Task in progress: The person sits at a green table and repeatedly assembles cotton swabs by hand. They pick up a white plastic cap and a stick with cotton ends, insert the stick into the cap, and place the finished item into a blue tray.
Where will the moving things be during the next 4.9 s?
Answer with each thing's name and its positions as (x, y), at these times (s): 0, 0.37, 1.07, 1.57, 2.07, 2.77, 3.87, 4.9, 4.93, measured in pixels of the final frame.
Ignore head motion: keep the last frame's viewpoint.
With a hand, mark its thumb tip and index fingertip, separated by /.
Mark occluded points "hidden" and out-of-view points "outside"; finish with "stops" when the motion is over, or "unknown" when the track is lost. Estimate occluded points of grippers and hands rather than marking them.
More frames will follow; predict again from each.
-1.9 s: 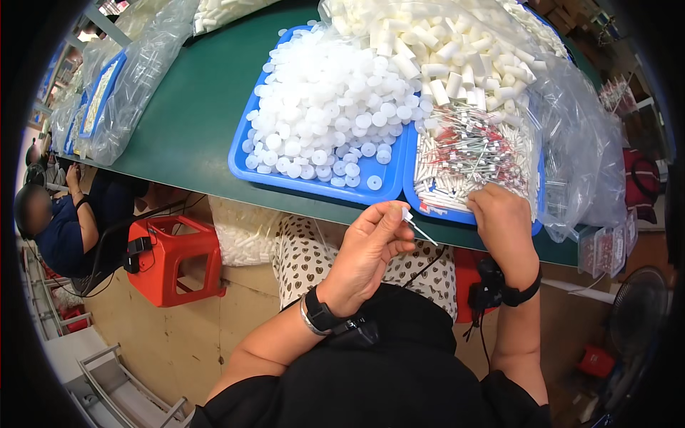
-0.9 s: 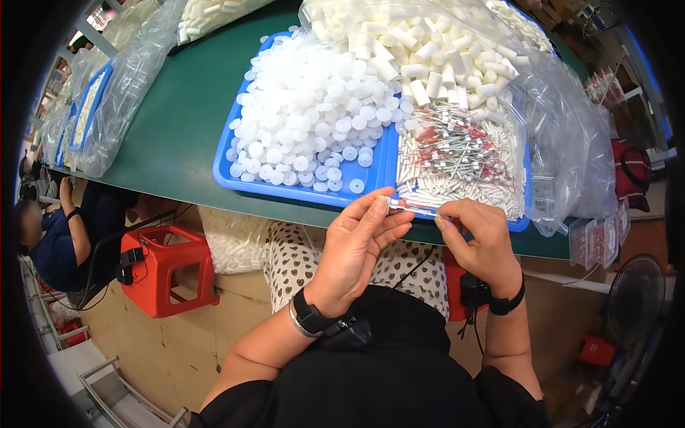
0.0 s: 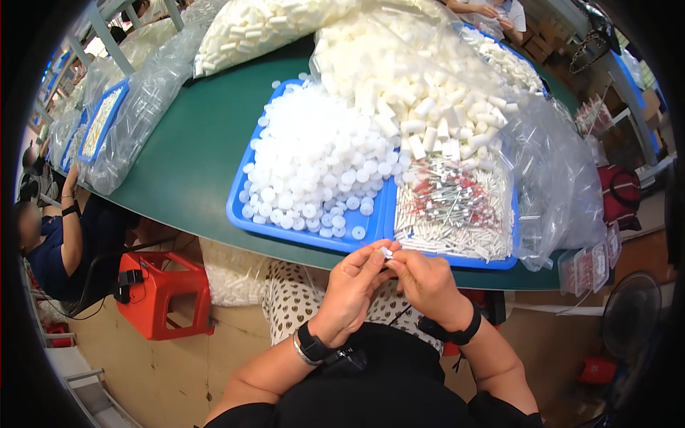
thin stick with white cap: (387, 254) (383, 245) (400, 268) (403, 293) (398, 300) (415, 309) (408, 276) hidden hidden
white foam cylinder: hidden hidden (411, 254) (414, 272) (406, 292) (404, 294) (386, 275) (387, 287) (386, 283)
left hand: (377, 251)/(389, 243) (363, 236)/(376, 228) (381, 251)/(400, 243) (394, 285)/(398, 270) (391, 275)/(403, 277) (405, 292)/(409, 271) (392, 271)/(395, 267) (376, 268)/(403, 252) (373, 265)/(401, 250)
right hand: (392, 267)/(395, 261) (419, 161)/(422, 160) (416, 263)/(407, 250) (427, 259)/(406, 262) (409, 287)/(405, 284) (436, 279)/(433, 274) (413, 293)/(416, 277) (383, 293)/(386, 278) (381, 291)/(385, 274)

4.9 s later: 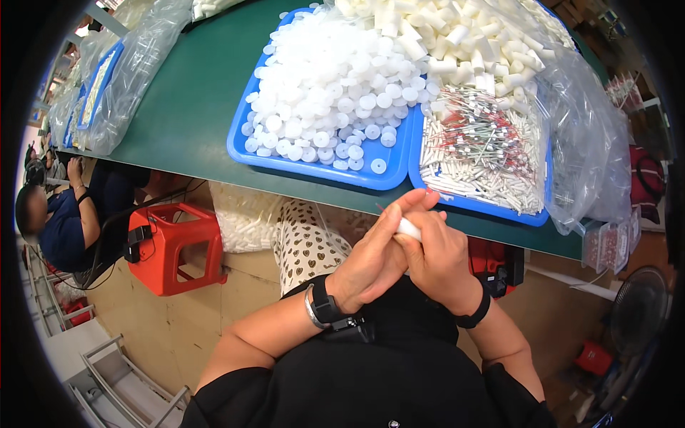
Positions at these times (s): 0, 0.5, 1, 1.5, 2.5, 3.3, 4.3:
white foam cylinder: (408, 228) (403, 227) (395, 223) (388, 247) hidden hidden hidden
thin stick with wires: hidden hidden hidden hidden hidden (436, 209) (433, 224)
left hand: (395, 205)/(427, 190) (382, 202)/(422, 191) (368, 205)/(408, 193) (375, 229)/(409, 239) (381, 169)/(380, 163) (400, 189)/(417, 187) (405, 200)/(419, 196)
right hand: (402, 236)/(408, 217) (397, 231)/(403, 214) (397, 229)/(389, 229) (384, 255)/(389, 245) (501, 157)/(497, 147) (445, 225)/(449, 220) (445, 231)/(451, 226)

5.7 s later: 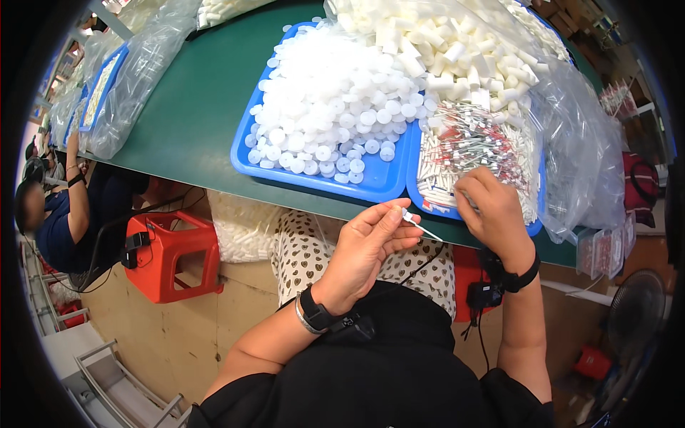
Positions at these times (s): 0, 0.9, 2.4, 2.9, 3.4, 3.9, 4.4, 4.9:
round white plastic cap: (405, 214) (413, 211) (392, 208) (394, 208) (395, 207) (414, 215) (416, 233) (413, 235)
thin stick with wires: (422, 228) (425, 217) (408, 223) (409, 224) (410, 223) (429, 234) (423, 254) hidden
white foam cylinder: hidden hidden hidden hidden (465, 106) (437, 214) (434, 238) (425, 245)
left hand: (393, 208)/(406, 201) (407, 213)/(417, 196) (382, 203)/(399, 200) (384, 202)/(401, 200) (384, 201)/(403, 198) (405, 215)/(423, 204) (411, 227)/(422, 226) (412, 237)/(424, 220)
right hand: (465, 194)/(463, 192) (441, 210)/(427, 212) (454, 127)/(455, 121) (450, 120)/(449, 99) (460, 117)/(463, 104) (443, 223)/(434, 207) (433, 247)/(427, 229) (435, 250)/(438, 240)

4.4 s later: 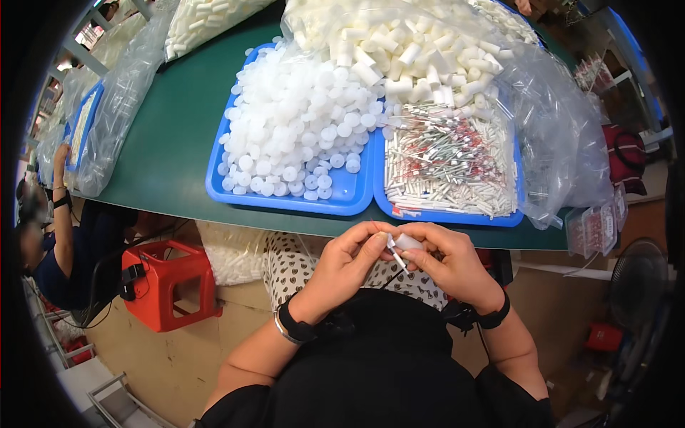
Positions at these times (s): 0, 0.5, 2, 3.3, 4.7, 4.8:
thin stick with wires: (399, 260) hidden (404, 242) hidden hidden hidden
white foam cylinder: (409, 243) (400, 251) (386, 238) (388, 255) (372, 250) (373, 249)
left hand: (383, 236)/(396, 232) (386, 245)/(397, 226) (376, 222)/(389, 232) (404, 259)/(411, 228) (348, 228)/(390, 222) (345, 228)/(390, 222)
right hand: (409, 252)/(402, 235) (411, 254)/(413, 244) (421, 262)/(420, 236) (392, 263)/(388, 244) (367, 258)/(372, 242) (368, 257)/(373, 243)

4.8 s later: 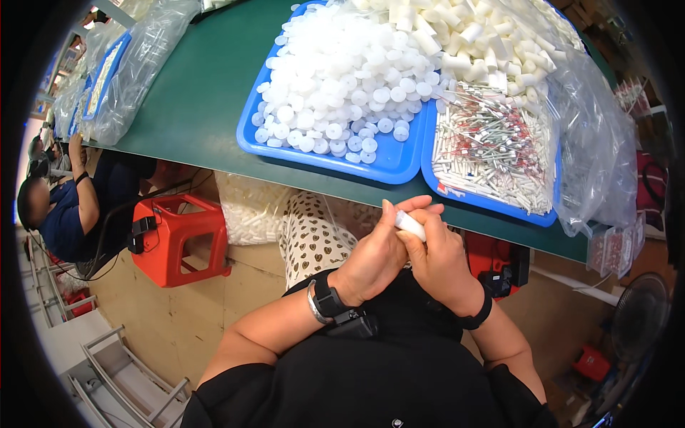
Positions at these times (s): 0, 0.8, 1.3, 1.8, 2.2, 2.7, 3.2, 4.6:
white foam cylinder: (410, 225) (386, 236) (392, 229) hidden hidden hidden hidden hidden
round white plastic cap: hidden hidden hidden hidden hidden (401, 143) (444, 210) (446, 212)
thin stick with wires: hidden hidden hidden hidden hidden (518, 172) (494, 209) (462, 225)
left hand: (385, 198)/(430, 199) (375, 215)/(408, 222) (337, 206)/(355, 208) (390, 165)/(392, 147) (394, 143)/(401, 132) (412, 147)/(412, 133) (431, 194)/(457, 195) (435, 205)/(449, 198)
right hand: (403, 233)/(411, 218) (384, 243)/(386, 230) (387, 235)/(390, 226) (513, 171)/(516, 159) (513, 176)/(516, 169) (530, 178)/(535, 175) (504, 214)/(505, 204) (462, 226)/(466, 217)

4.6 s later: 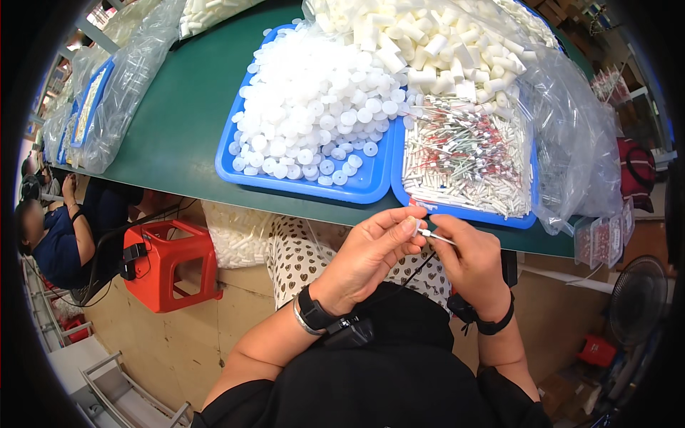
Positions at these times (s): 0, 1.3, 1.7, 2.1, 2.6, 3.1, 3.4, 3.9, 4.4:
round white plastic cap: (420, 226) (386, 209) (372, 191) (375, 187) (394, 195) (379, 180) (376, 177) (406, 203) (412, 220)
thin stick with wires: (437, 236) (404, 227) (395, 203) (398, 198) (404, 201) (398, 193) (396, 192) (424, 222) (427, 250)
white foam cylinder: hidden hidden hidden hidden hidden hidden (461, 107) (442, 190) (418, 236)
small white sleeve: hidden hidden (438, 203) (425, 207) (413, 201) (402, 196) (399, 194) (426, 225) hidden
left hand: (407, 221)/(422, 212) (372, 203)/(393, 200) (359, 189)/(378, 179) (364, 185)/(378, 175) (388, 199)/(400, 179) (371, 177)/(384, 167) (368, 175)/(381, 167) (398, 198)/(417, 190) (402, 213)/(418, 212)
right hand: (437, 237)/(440, 229) (429, 185)/(428, 184) (435, 206)/(434, 200) (435, 216)/(436, 209) (416, 201)/(407, 221) (468, 114)/(468, 108) (467, 113)/(469, 105) (449, 201)/(449, 181) (428, 232)/(421, 231)

